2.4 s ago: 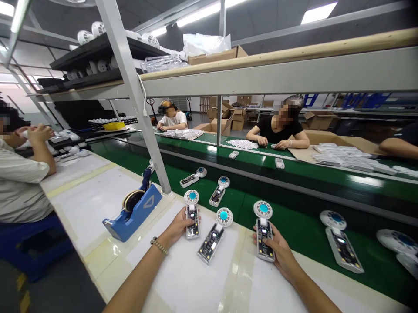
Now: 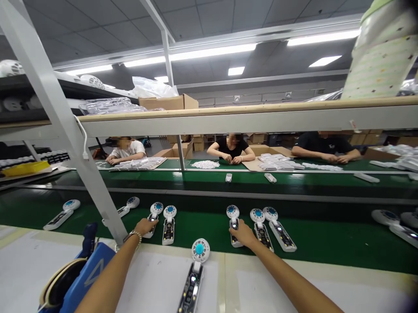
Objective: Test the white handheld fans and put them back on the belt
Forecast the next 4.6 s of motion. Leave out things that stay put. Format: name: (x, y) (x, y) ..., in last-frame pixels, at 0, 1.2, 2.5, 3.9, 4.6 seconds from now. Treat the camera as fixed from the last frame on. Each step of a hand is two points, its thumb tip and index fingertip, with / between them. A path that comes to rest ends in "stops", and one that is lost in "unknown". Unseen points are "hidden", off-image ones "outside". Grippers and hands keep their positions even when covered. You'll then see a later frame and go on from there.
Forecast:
white handheld fan: (152, 219) (164, 267) (166, 269) (170, 267) (172, 265)
white handheld fan: (234, 226) (245, 258) (244, 260) (246, 258) (255, 241)
left hand: (160, 218)/(153, 221) (175, 266)/(172, 252) (177, 271)/(174, 254) (178, 275)/(176, 253) (175, 256)/(175, 250)
right hand: (230, 229)/(234, 224) (250, 256)/(248, 240) (250, 258)/(248, 241) (251, 259)/(249, 240) (255, 245)/(258, 229)

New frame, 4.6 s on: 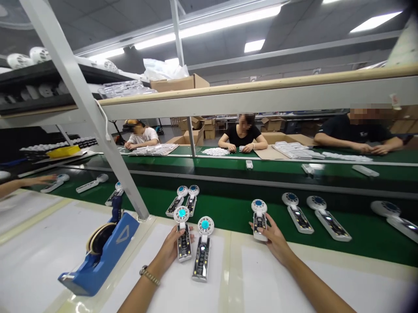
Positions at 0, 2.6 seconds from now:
white handheld fan: (183, 234) (191, 193)
white handheld fan: (260, 221) (219, 202)
white handheld fan: (297, 213) (235, 201)
right hand: (260, 225)/(265, 212) (230, 207)/(234, 204)

